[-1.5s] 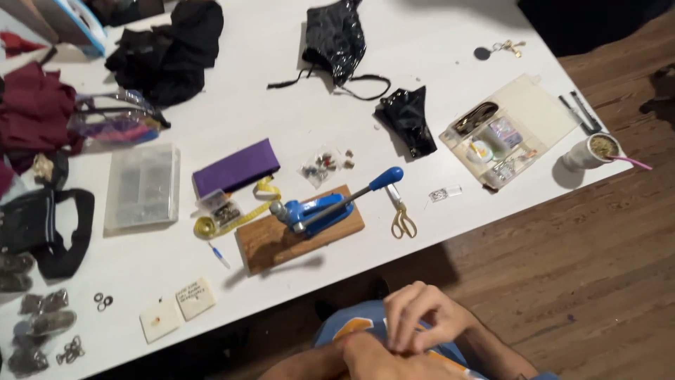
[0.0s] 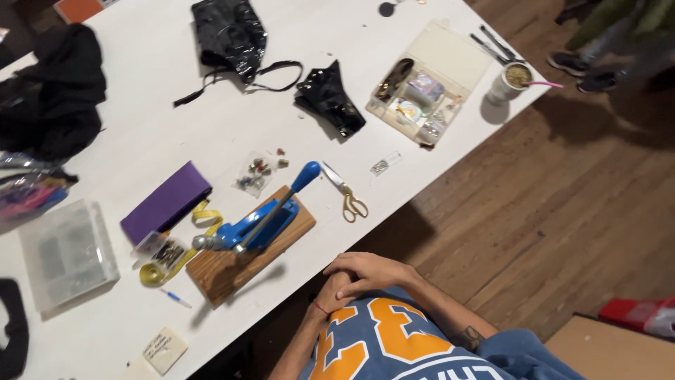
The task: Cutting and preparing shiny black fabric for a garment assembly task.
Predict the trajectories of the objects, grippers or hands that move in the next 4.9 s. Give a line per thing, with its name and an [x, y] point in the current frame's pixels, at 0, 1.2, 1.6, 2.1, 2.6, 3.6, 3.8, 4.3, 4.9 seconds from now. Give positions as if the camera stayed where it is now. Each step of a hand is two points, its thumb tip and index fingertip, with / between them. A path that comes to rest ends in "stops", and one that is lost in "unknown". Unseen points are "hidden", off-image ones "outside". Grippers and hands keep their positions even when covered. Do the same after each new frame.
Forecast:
white mate cup with pink straw: [510, 82] [494, 91] [494, 113] [180, 354] outside [250, 324] [375, 166] [388, 38] [383, 29]
left hand: [365, 291]/[365, 279] [350, 281]/[343, 274] [343, 281]/[338, 273] [280, 329]/[277, 316] outside [250, 365]/[251, 347] [278, 333]/[280, 316] [362, 243]/[358, 234] [352, 219]/[348, 216]
right hand: [339, 298]/[327, 273] [485, 101]/[499, 76] [481, 125]/[505, 98] [255, 356]/[257, 254] outside [286, 357]/[306, 270] [374, 187]/[406, 141] [384, 52]/[399, 26] [388, 57]/[409, 23]

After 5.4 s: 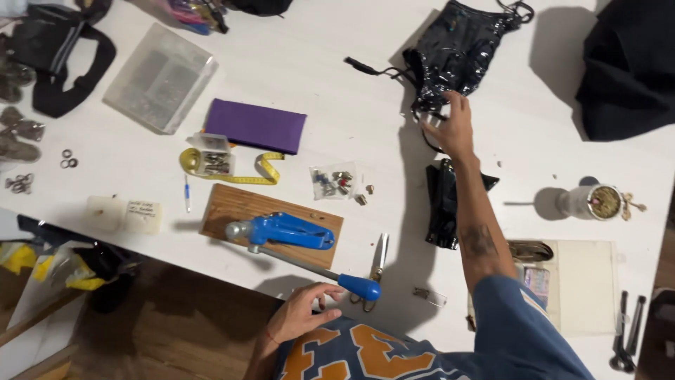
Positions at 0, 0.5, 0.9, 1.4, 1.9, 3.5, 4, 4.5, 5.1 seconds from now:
shiny black laced corset: [456, 55] [456, 55] [456, 55] [456, 55] [448, 49] hidden hidden outside [229, 349]
cream square block with stain: [103, 212] [103, 212] [103, 212] [103, 212] [103, 212] [103, 212] [103, 212] [125, 238] [146, 233]
cream square block with handwriting: [142, 216] [142, 216] [142, 216] [142, 216] [142, 216] [142, 216] [142, 216] [142, 216] [124, 247]
left hand: [340, 315]/[341, 294] [338, 312]/[338, 286] [342, 309]/[337, 295] [338, 306]/[334, 294] [336, 310]/[335, 291] [247, 273]/[237, 246] [191, 298]/[186, 283] [127, 262]/[123, 225] [131, 252]/[132, 215]
right hand: [419, 123]/[444, 92] [405, 111]/[417, 116] [397, 123]/[409, 125] [412, 113]/[423, 112] [430, 81]/[484, 69] unknown

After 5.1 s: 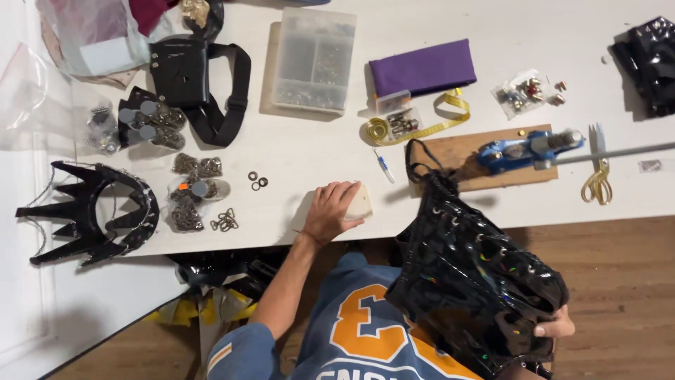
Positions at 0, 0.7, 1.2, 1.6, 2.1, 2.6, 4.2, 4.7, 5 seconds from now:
shiny black laced corset: [477, 283] [410, 296] [503, 302] [587, 265] [588, 227] [555, 211] [539, 228] [561, 288] [567, 328]
blue hand press on wooden base: [496, 158] [496, 158] [480, 159] [476, 165] [491, 42] outside outside stops
cream square block with stain: [348, 202] [339, 174] stops
left hand: [357, 218]/[351, 178] [362, 163]/[359, 142] [529, 182]/[518, 146] [535, 163]/[512, 144] [556, 4]/outside outside unknown
right hand: [544, 306]/[523, 262] [473, 321]/[450, 282] [557, 325]/[540, 289] [642, 276]/[610, 243] [641, 246]/[604, 215] [613, 242]/[581, 213] [573, 178]/[523, 190] [554, 221]/[523, 241] [567, 285]/[521, 282]

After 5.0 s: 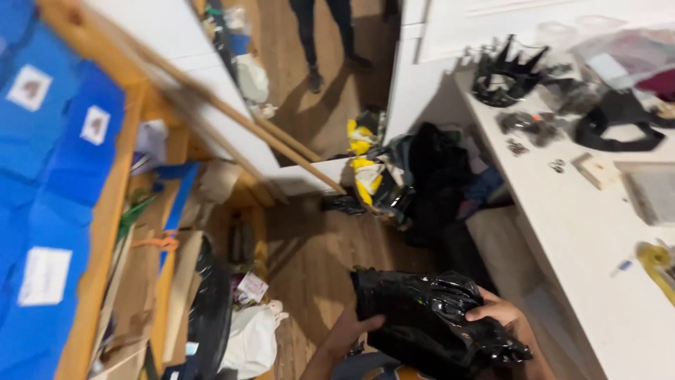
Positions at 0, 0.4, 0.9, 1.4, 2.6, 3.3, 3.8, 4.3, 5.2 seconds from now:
shiny black laced corset: [432, 320] [358, 332] [352, 332] [432, 348] [527, 289] [523, 291] [532, 292] [552, 295] [549, 273]
small clear plastic box of metal parts: [550, 167] [550, 167] [550, 167] [550, 167] [550, 167] [527, 214] [536, 226] [544, 231] [516, 172]
left hand: [371, 309]/[379, 286] [308, 317]/[308, 307] [322, 296]/[330, 285] [412, 289]/[424, 277] [508, 250]/[501, 231] [540, 228]/[585, 204] [548, 231]/[570, 220] [547, 229]/[560, 224] [531, 178]/[541, 163]
right hand: [471, 319]/[446, 291] [398, 323]/[399, 309] outside/[390, 365] outside [536, 355]/[542, 363] outside [596, 313]/[609, 314] [572, 246]/[581, 239] [546, 268]/[564, 263]

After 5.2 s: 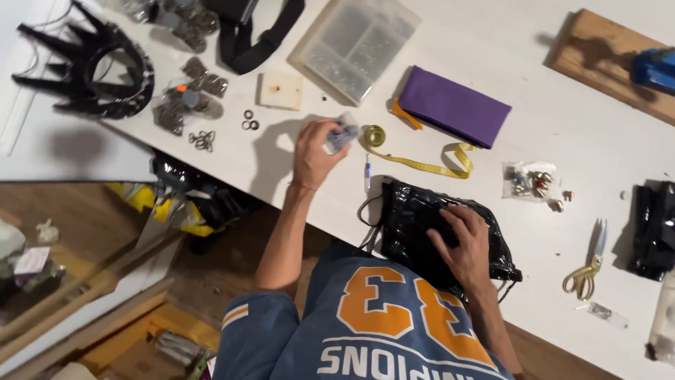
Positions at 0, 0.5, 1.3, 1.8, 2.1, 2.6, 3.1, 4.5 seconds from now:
shiny black laced corset: [438, 232] [441, 215] [421, 217] [429, 198] [442, 191] stops
small clear plastic box of metal parts: [341, 133] [288, 150] [287, 162] stops
blue seam ripper: [367, 173] [367, 173] [341, 157] [345, 144] stops
small metal cord end cap: [556, 205] [556, 205] [556, 205] [556, 205] [556, 205] [566, 214] [545, 208] hidden
left hand: [351, 152]/[342, 134] [298, 160]/[283, 148] [347, 165]/[347, 153] [356, 148]/[357, 138] [456, 181]/[457, 172] [544, 192]/[561, 187] [546, 192]/[570, 182] [494, 224]/[501, 218]
right hand: [432, 229]/[441, 210] [411, 215]/[434, 181] [397, 256]/[413, 205] [442, 237]/[459, 209] [548, 230]/[567, 224] [553, 219]/[557, 216] [554, 215]/[562, 216] [569, 220]/[565, 215]

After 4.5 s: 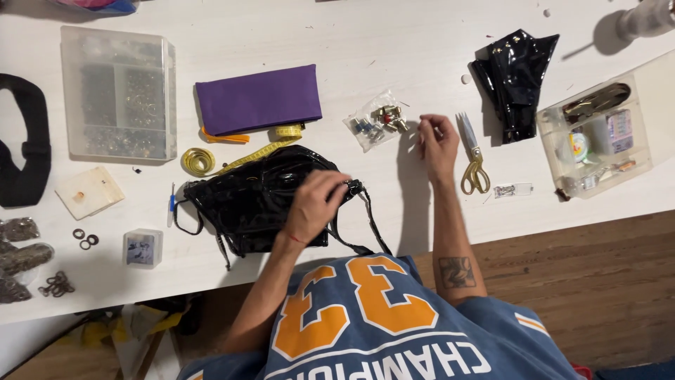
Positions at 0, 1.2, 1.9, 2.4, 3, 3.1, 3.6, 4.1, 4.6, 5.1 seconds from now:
shiny black laced corset: [266, 198] [273, 216] [255, 207] [253, 203] [244, 203] stops
gold-handled scissors: [474, 157] [474, 157] [467, 148] [456, 148] [353, 214] [352, 208] [353, 206] [357, 203] stops
left hand: [342, 187]/[343, 177] [286, 264]/[282, 225] [352, 197]/[348, 187] [349, 192]/[345, 184] [349, 188]/[348, 179] [347, 189]/[348, 181] [347, 189]/[346, 181] [348, 191]/[347, 181] [347, 191]/[350, 183] [347, 192]/[351, 186]
right hand: [423, 123]/[418, 120] [443, 202]/[448, 194] [465, 165]/[468, 159] [456, 171]/[478, 153] [356, 234]/[352, 240] [352, 228]/[351, 233] [358, 231]/[357, 229] [360, 226]/[360, 229] stops

